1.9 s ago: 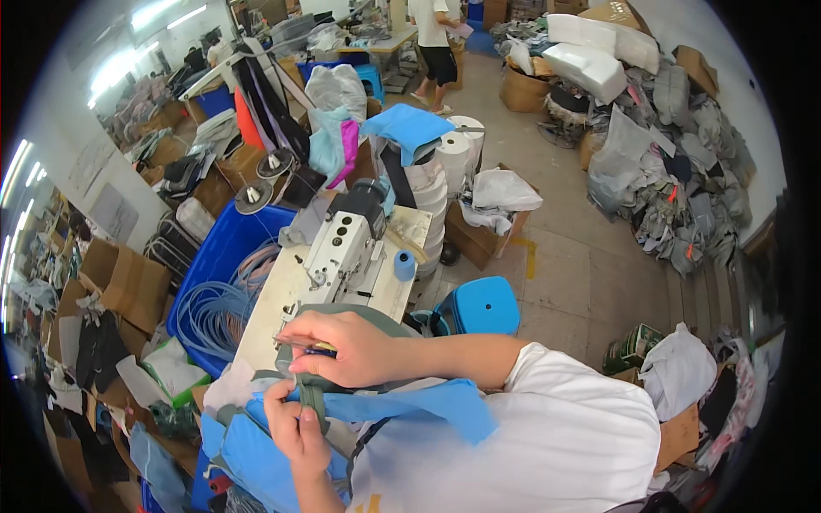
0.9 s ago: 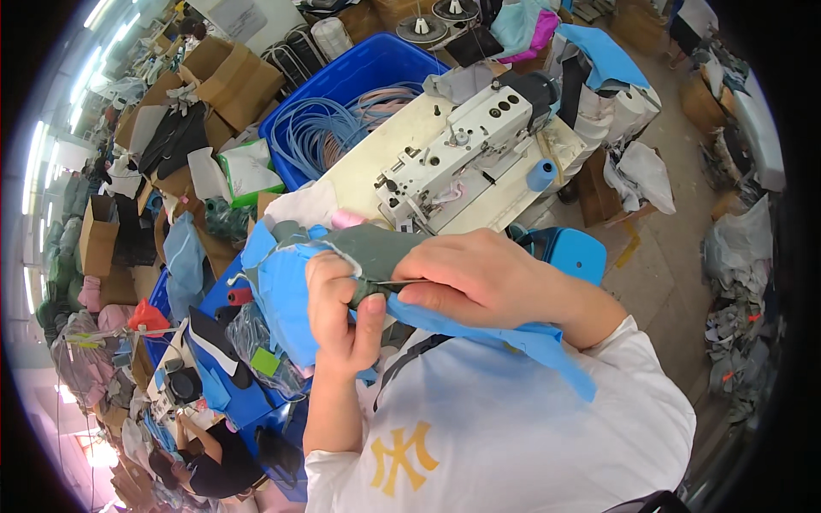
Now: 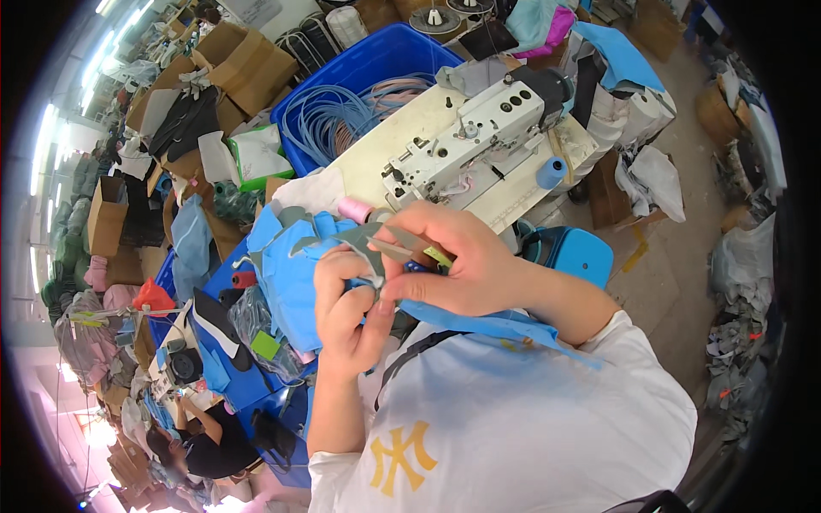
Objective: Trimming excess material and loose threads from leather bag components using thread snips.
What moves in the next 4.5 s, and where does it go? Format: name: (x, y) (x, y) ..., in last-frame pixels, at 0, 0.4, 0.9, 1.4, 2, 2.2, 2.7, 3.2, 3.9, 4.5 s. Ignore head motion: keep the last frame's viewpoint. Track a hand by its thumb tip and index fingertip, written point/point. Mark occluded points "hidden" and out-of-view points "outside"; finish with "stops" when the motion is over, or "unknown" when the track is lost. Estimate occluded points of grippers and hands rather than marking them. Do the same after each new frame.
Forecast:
thread snips with yellow-green and blue handles: (417, 251) (439, 224) (426, 221) (347, 321) (305, 365) (291, 374) (283, 363) (297, 320) (309, 324) (359, 361)
gray-green leather bag piece with blue lining: (404, 292) (415, 277) (410, 285) (348, 305) (292, 360) (281, 375) (308, 389) (316, 380) (340, 375) (367, 392)
left hand: (394, 300)/(376, 303) (400, 289)/(382, 290) (408, 305)/(387, 305) (331, 333)/(314, 337) (292, 378)/(282, 377) (284, 389)/(276, 386) (286, 390)/(282, 389) (304, 395)/(299, 393) (299, 365)/(303, 361) (335, 382)/(328, 381)
right hand: (395, 293)/(381, 245) (414, 260)/(408, 222) (400, 260)/(399, 213) (361, 335)/(353, 323) (298, 377)/(292, 365) (294, 383)/(287, 372) (272, 361)/(268, 347) (297, 347)/(286, 327) (308, 349)/(300, 325) (358, 379)/(355, 367)

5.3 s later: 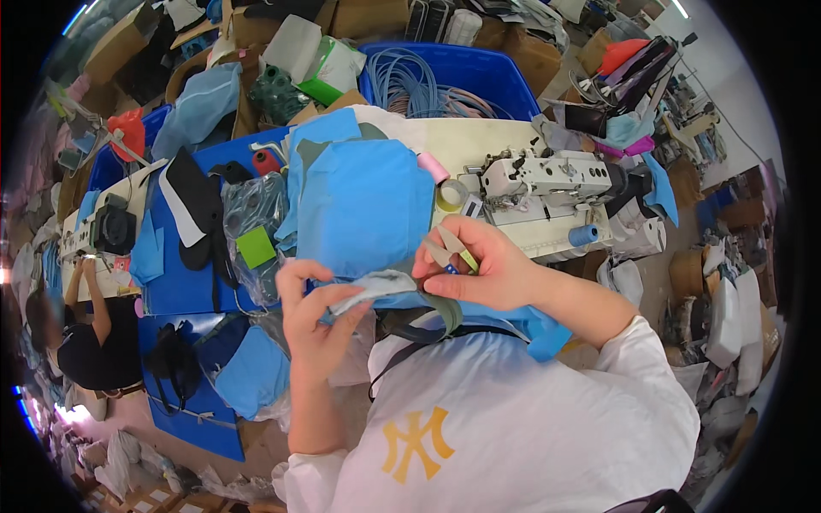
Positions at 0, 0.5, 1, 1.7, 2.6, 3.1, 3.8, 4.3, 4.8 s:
thread snips with yellow-green and blue handles: (452, 254) (414, 275) (396, 311) (366, 344) (373, 343) (378, 318) (340, 349) (326, 367) (336, 365)
gray-green leather bag piece with blue lining: (417, 301) (356, 296) (335, 351) (316, 365) (311, 371) (321, 367) (317, 368) (313, 377) (315, 380)
left hand: (366, 306)/(349, 287) (314, 299)/(300, 293) (317, 367)/(297, 351) (272, 380)/(262, 367) (245, 400)/(250, 385) (255, 400)/(252, 383) (239, 380)/(241, 362) (247, 378)/(240, 352) (251, 379)/(242, 352)
right hand: (433, 285)/(428, 265) (402, 297)/(398, 277) (363, 338)/(375, 308) (354, 374)/(333, 339) (347, 371)/(324, 343) (348, 338)/(338, 321) (360, 358)/(338, 330) (353, 373)/(322, 351) (359, 377)/(323, 349)

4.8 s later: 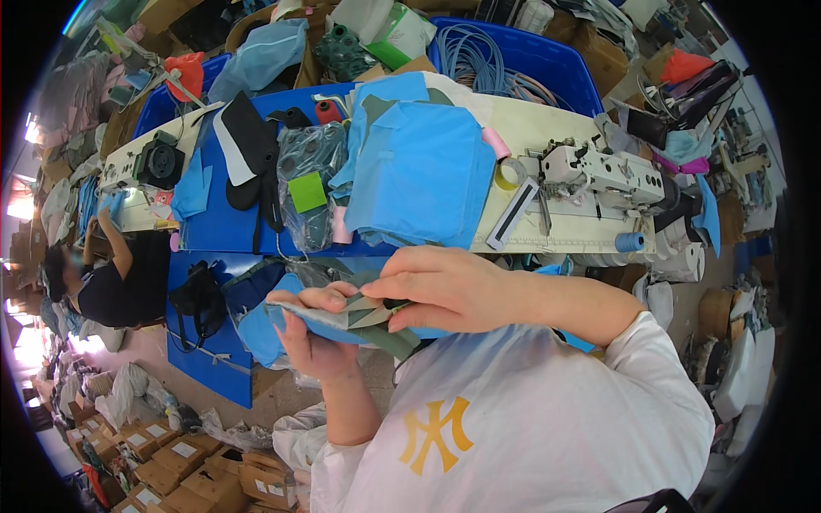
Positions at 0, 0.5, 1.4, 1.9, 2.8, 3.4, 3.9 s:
thread snips with yellow-green and blue handles: (378, 312) (415, 308) (419, 245) (431, 278) (437, 234) (378, 297) (373, 284)
gray-green leather bag piece with blue lining: (353, 324) (359, 321) (366, 296) (356, 296) (361, 297) (343, 299) (341, 294)
left hand: (284, 315)/(281, 285) (286, 313)/(294, 294) (304, 282)/(304, 278) (293, 266)/(294, 268) (270, 277)/(271, 279) (269, 280)/(270, 280) (264, 283)/(264, 284)
right hand: (400, 328)/(369, 291) (402, 320)/(389, 291) (396, 273)/(391, 240) (390, 294)/(392, 264) (402, 246)/(403, 225) (389, 315)/(390, 299) (385, 301)/(383, 289)

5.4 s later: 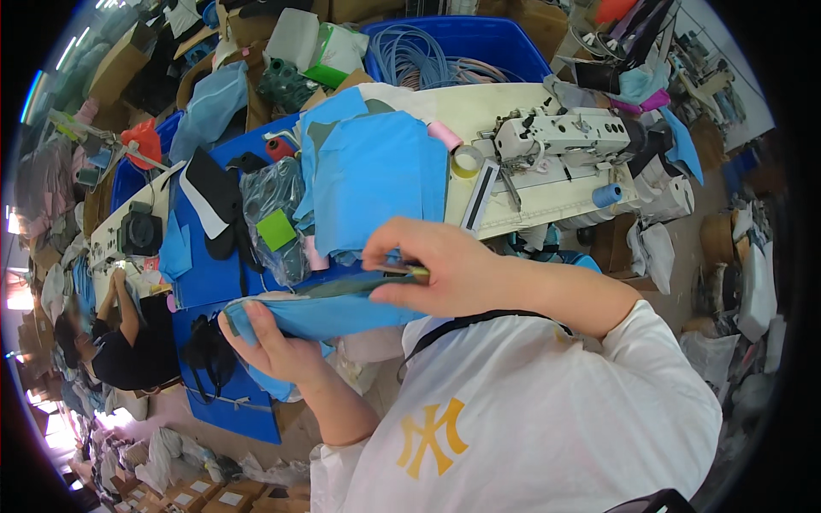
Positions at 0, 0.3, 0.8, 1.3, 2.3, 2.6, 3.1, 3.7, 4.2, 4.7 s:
thread snips with yellow-green and blue handles: (399, 269) (422, 236) (539, 272) (559, 227) (591, 208) (579, 163) (587, 202) (581, 215) (582, 175) (576, 169)
gray-green leather bag piece with blue lining: (344, 308) (379, 302) (440, 297) (538, 269) (563, 234) (524, 256) (501, 265) (480, 274) (466, 286) (452, 295)
left hand: (245, 308)/(241, 305) (274, 307)/(269, 304) (338, 279)/(323, 272) (463, 268)/(397, 250) (506, 202)/(435, 167) (526, 188)/(472, 167) (494, 196)/(399, 167) (437, 202)/(337, 190) (370, 251)/(261, 239) (323, 281)/(227, 277)
right hand: (381, 291)/(373, 260) (412, 268)/(399, 237) (519, 285)/(517, 255) (575, 272)/(553, 242) (602, 237)/(590, 200) (581, 173)/(575, 162) (587, 214)/(578, 192) (595, 251)/(570, 201) (576, 187)/(565, 159) (567, 183)/(560, 162)

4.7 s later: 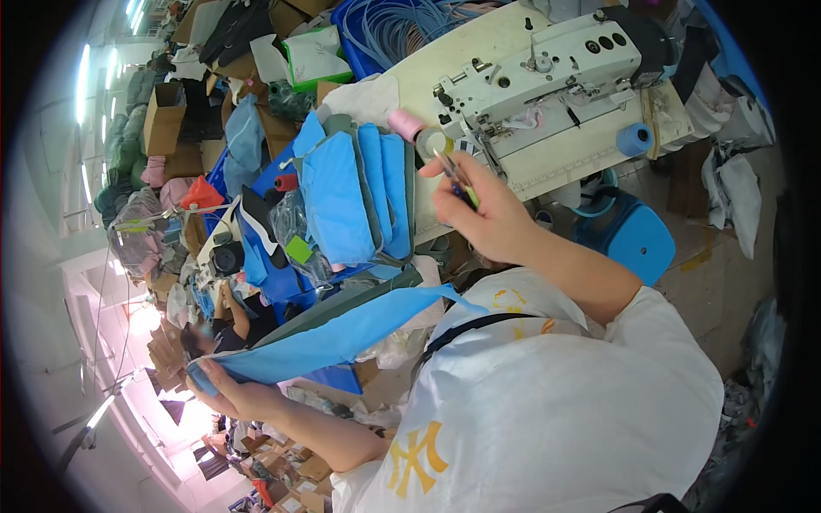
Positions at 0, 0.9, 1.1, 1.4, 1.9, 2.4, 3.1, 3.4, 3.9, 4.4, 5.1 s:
thread snips with yellow-green and blue handles: (458, 181) (427, 255) (420, 260) (420, 273) (442, 254) (463, 236) (469, 246) (478, 229) (515, 209) (488, 216) (309, 352)
gray-green leather bag piece with blue lining: (336, 331) (339, 338) (337, 339) (337, 337) (332, 336) (331, 333) (331, 333) (333, 328) (334, 329) (317, 335) (290, 346)
left hand: (199, 366)/(192, 359) (203, 369)/(199, 360) (202, 368)/(197, 360) (202, 366)/(197, 358) (202, 368)/(196, 360) (198, 369)/(194, 362) (196, 367)/(188, 360) (199, 364)/(190, 354) (195, 365)/(188, 358) (194, 380)/(205, 370) (207, 375)/(219, 373)
right hand: (431, 215)/(420, 187) (406, 282)/(390, 244) (397, 280)/(385, 247) (400, 306)/(381, 266) (408, 319)/(389, 279) (441, 263)/(431, 228) (453, 261)/(438, 231) (459, 244)/(447, 214) (489, 233)/(485, 200) (464, 235)/(464, 231) (303, 372)/(282, 350)

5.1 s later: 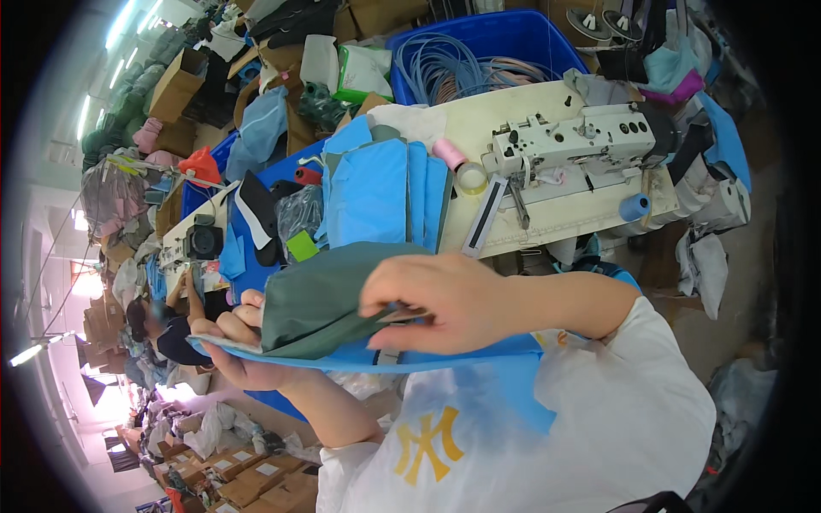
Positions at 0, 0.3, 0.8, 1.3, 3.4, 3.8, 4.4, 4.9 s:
thread snips with yellow-green and blue handles: (404, 315) (350, 305) (310, 303) (275, 342) (304, 270) (311, 268) (297, 292) (335, 270)
gray-green leather bag piece with blue lining: (340, 321) (318, 329) (311, 347) (300, 385) (304, 357) (295, 327) (300, 310) (336, 309)
left hand: (204, 338)/(224, 339) (209, 348)/(225, 345) (211, 350)/(227, 352) (219, 367)/(232, 367) (255, 418)/(268, 410) (278, 337)/(285, 295) (325, 313)/(318, 295) (339, 297)/(334, 284)
right hand: (380, 344)/(369, 308) (326, 326)/(328, 305) (298, 334)/(284, 306) (262, 367)/(250, 339) (291, 316)/(283, 265) (299, 298)/(284, 248) (285, 309)/(256, 270) (309, 274)/(294, 241)

